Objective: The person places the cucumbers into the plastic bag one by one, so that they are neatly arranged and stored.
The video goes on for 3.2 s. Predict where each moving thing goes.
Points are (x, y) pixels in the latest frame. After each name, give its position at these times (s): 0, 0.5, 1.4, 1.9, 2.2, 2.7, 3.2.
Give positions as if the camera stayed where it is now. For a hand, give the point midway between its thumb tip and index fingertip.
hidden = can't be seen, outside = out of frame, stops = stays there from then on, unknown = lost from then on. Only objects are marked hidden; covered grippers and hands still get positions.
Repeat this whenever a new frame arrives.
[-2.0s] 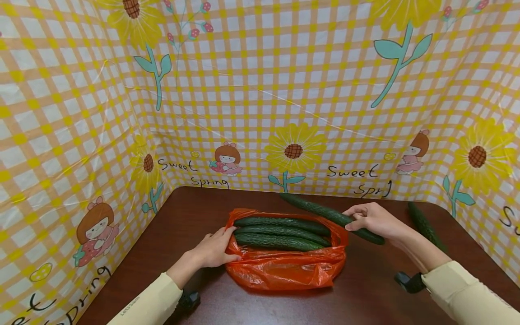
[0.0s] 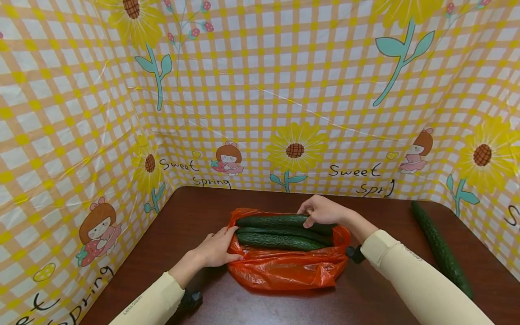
right hand: (313, 220) (312, 220) (311, 222) (318, 216) (331, 212) (353, 213) (376, 215)

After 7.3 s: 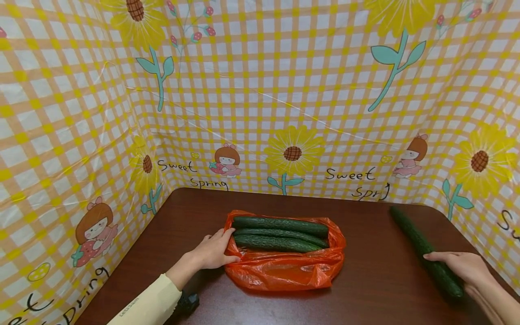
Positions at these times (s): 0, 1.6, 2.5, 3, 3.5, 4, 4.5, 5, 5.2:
long dark green cucumber: hidden (387, 230) (368, 225) (350, 222) (330, 222) (311, 226) (295, 228) (288, 230) (288, 230)

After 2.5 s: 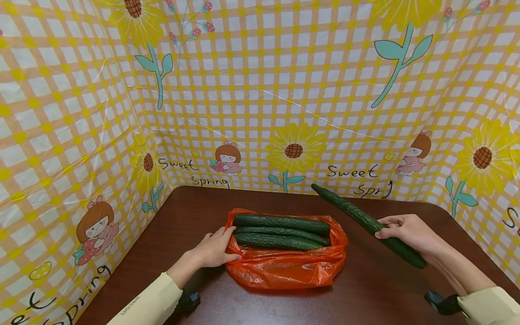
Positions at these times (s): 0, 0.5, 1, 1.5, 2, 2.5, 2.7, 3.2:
long dark green cucumber: (371, 223) (352, 220) (332, 220) (313, 224) (297, 226) (290, 228) (289, 228) hidden
right hand: (386, 225) (369, 223) (352, 224) (334, 225) (321, 228) (313, 229) (313, 230) unknown

